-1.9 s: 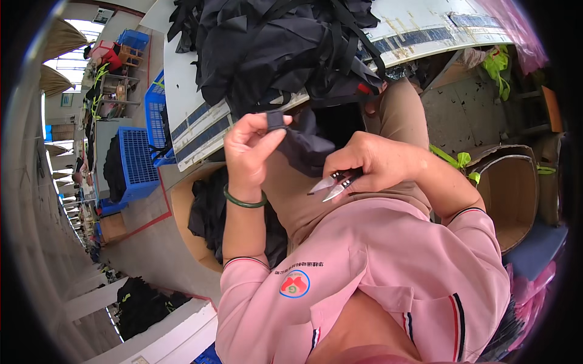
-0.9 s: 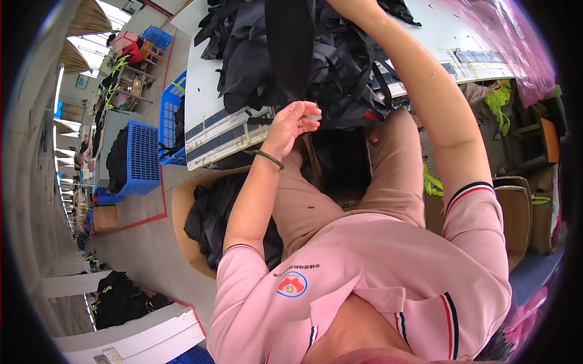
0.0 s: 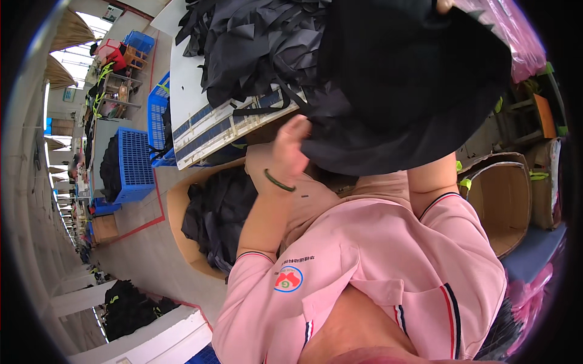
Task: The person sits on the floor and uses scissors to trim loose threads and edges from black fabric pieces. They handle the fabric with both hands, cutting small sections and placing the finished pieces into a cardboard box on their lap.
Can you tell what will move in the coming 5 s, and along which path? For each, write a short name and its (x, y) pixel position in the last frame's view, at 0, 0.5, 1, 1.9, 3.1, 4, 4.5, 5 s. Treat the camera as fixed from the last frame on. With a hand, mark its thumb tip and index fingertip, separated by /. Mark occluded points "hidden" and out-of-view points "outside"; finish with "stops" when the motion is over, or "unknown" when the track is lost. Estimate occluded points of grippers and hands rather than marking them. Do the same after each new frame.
thread snips: hidden (333, 109) (332, 93) (349, 110) (395, 110) (346, 73) (351, 79) (341, 103)
black fabric piece: (401, 91) (271, 148) (293, 108) (309, 139) (317, 161) (312, 121) (316, 123) (315, 131)
left hand: (300, 124)/(312, 121) (243, 138)/(248, 141) (247, 124)/(244, 100) (265, 134)/(287, 122) (261, 165)/(278, 166) (305, 122)/(282, 87) (309, 125)/(299, 116) (304, 138)/(300, 127)
right hand: (406, 13)/(388, 11) (311, 126)/(299, 94) (311, 104)/(320, 95) (330, 121)/(338, 120) (374, 117)/(376, 115) (319, 89)/(325, 88) (324, 95)/(328, 94) (324, 122)/(328, 111)

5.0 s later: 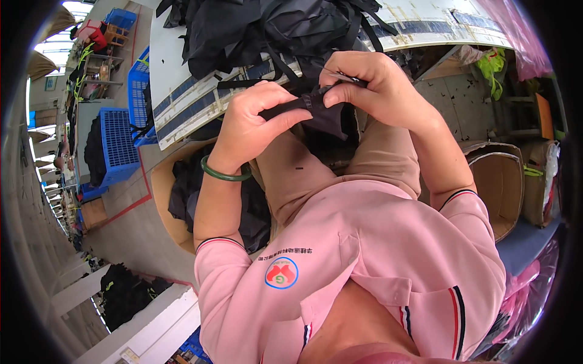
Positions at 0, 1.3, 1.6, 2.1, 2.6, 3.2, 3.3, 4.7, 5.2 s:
thread snips: (351, 80) (335, 67) (335, 71) (334, 73) (321, 108) (320, 104) (321, 105) (338, 109) (344, 123)
black fabric piece: (317, 111) (320, 111) (318, 113) (316, 112) (309, 90) (307, 93) (306, 94) (324, 131) (309, 145)
left hand: (303, 118)/(297, 105) (308, 109)/(301, 98) (300, 104)/(295, 93) (299, 110)/(297, 94) (296, 101)/(290, 89) (309, 109)/(299, 101) (309, 109)/(298, 100) (315, 130)/(314, 119) (301, 139)/(311, 133)
right hand: (328, 101)/(334, 88) (310, 87)/(311, 84) (314, 87)/(312, 89) (312, 84)/(314, 80) (319, 121)/(327, 134) (313, 120)/(327, 120) (314, 120)/(327, 121) (336, 126)/(356, 119) (344, 146)/(360, 129)

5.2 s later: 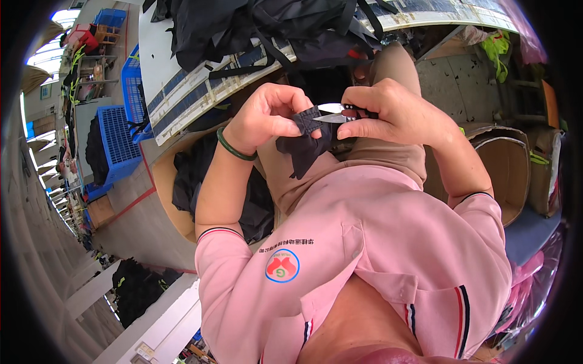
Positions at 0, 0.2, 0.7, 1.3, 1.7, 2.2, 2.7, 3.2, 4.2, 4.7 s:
thread snips: (343, 113) (340, 122) (333, 131) (330, 97) (332, 91) (327, 94) (354, 97) (329, 111) (359, 54) (434, 79)
black fabric piece: (305, 138) (300, 148) (296, 156) (308, 111) (312, 106) (313, 112) (264, 116) hidden hidden hidden
black fabric piece: hidden hidden hidden hidden hidden hidden hidden hidden (24, 196) (295, 21)
left hand: (296, 132)/(306, 124) (298, 138)/(308, 133) (304, 146)/(315, 142) (303, 96)/(305, 82) (308, 98)/(306, 85) (310, 101)/(310, 90) (228, 134)/(224, 128) (213, 76)/(207, 67) unknown
right hand: (343, 138)/(360, 118) (344, 148)/(359, 124) (338, 154)/(357, 133) (329, 121)/(352, 100) (330, 116)/(353, 100) (324, 118)/(350, 96) (348, 113)/(365, 100) (327, 123)/(337, 109) (334, 53)/(325, 42) (380, 65)/(377, 15)

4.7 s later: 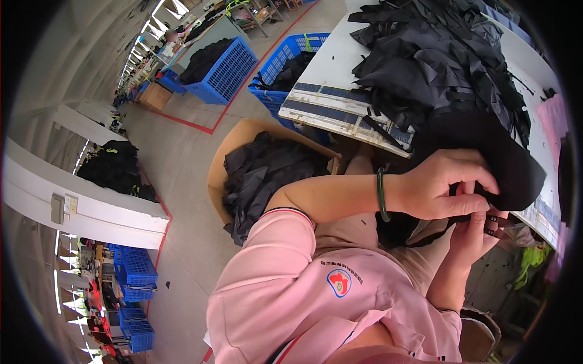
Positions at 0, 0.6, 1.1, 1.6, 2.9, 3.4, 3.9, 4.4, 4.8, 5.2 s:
thread snips: (495, 226) (478, 188) (476, 195) (477, 188) (478, 192) (473, 196) (479, 201) (479, 196) (478, 189) (468, 178)
black fabric piece: (474, 159) (447, 159) (445, 150) (430, 155) (439, 182) (439, 182) (436, 184) (431, 190) (439, 204) (439, 198)
left hand: (478, 206)/(490, 192) (438, 186)/(447, 174) (434, 185)/(440, 175) (416, 167)/(423, 150) (431, 194)/(432, 173) (433, 194)/(435, 174) (428, 196)/(427, 183) (425, 180)/(428, 178) (444, 191)/(448, 186) (436, 190)/(436, 179)
right hand: (482, 204)/(494, 183) (472, 176)/(467, 171) (458, 185)/(466, 178) (466, 178)/(459, 170) (451, 185)/(452, 182) (446, 189)/(449, 186) (451, 192)/(459, 181) (455, 201)/(453, 199) (455, 185)/(455, 183) (449, 176)/(448, 173)

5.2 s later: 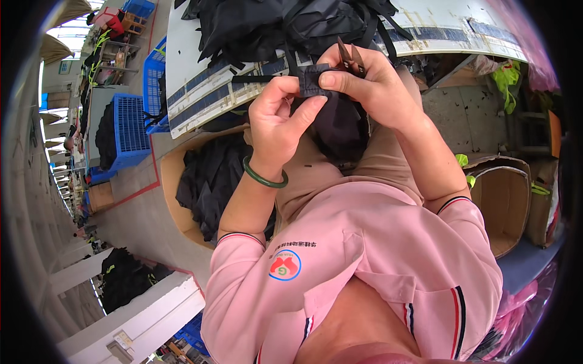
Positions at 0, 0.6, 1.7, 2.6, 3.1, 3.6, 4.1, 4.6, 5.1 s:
thread snips: (351, 60) (348, 59) (324, 91) (319, 90) (327, 91) (339, 97) (336, 100) (348, 103) (349, 113)
black fabric piece: (332, 109) (321, 102) (295, 75) (300, 82) (308, 95) (317, 116) (321, 125) (322, 131) (312, 138)
left hand: (322, 104)/(312, 92) (310, 97)/(302, 88) (291, 87)/(282, 69) (303, 97)/(294, 85) (315, 102)/(303, 94) (313, 115)/(308, 101) (320, 121)/(318, 106) (315, 127)/(317, 116) (305, 130)/(315, 121)
right hand: (322, 79)/(321, 75) (321, 75)/(319, 80) (319, 107)/(330, 119) (309, 110)/(326, 107) (317, 103)/(333, 109) (334, 116)/(354, 115) (334, 122)/(357, 109) (346, 124)/(367, 115) (349, 138)/(369, 118)

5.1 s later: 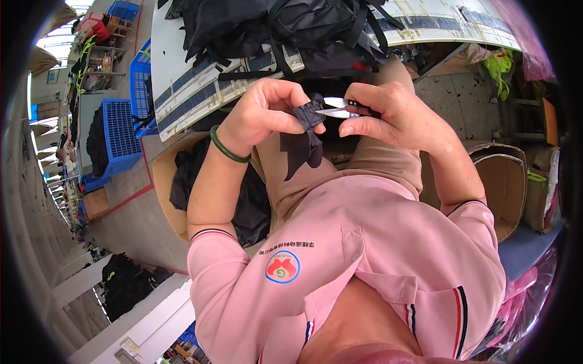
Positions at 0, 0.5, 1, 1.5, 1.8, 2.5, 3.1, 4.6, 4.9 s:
thread snips: (343, 108) (344, 118) (340, 121) (336, 128) (342, 124) (356, 89) (358, 95) (321, 96) (324, 100)
black fabric piece: (303, 136) (300, 146) (298, 150) (297, 157) (301, 159) (334, 160) (344, 154) (306, 117) (310, 122)
left hand: (296, 128)/(306, 118) (296, 137)/(307, 131) (299, 139)/(311, 132) (304, 147)/(316, 140) (311, 154)/(322, 145) (349, 151)/(352, 142) (354, 134)/(354, 124) (307, 107)/(302, 94) (309, 108)/(305, 96)
right hand: (344, 135)/(363, 112) (348, 147)/(360, 120) (344, 149)/(357, 120) (341, 154)/(355, 125) (345, 143)/(358, 123) (356, 93)/(363, 98) (357, 101)/(362, 100) (321, 121)/(343, 96) (324, 122)/(346, 96)

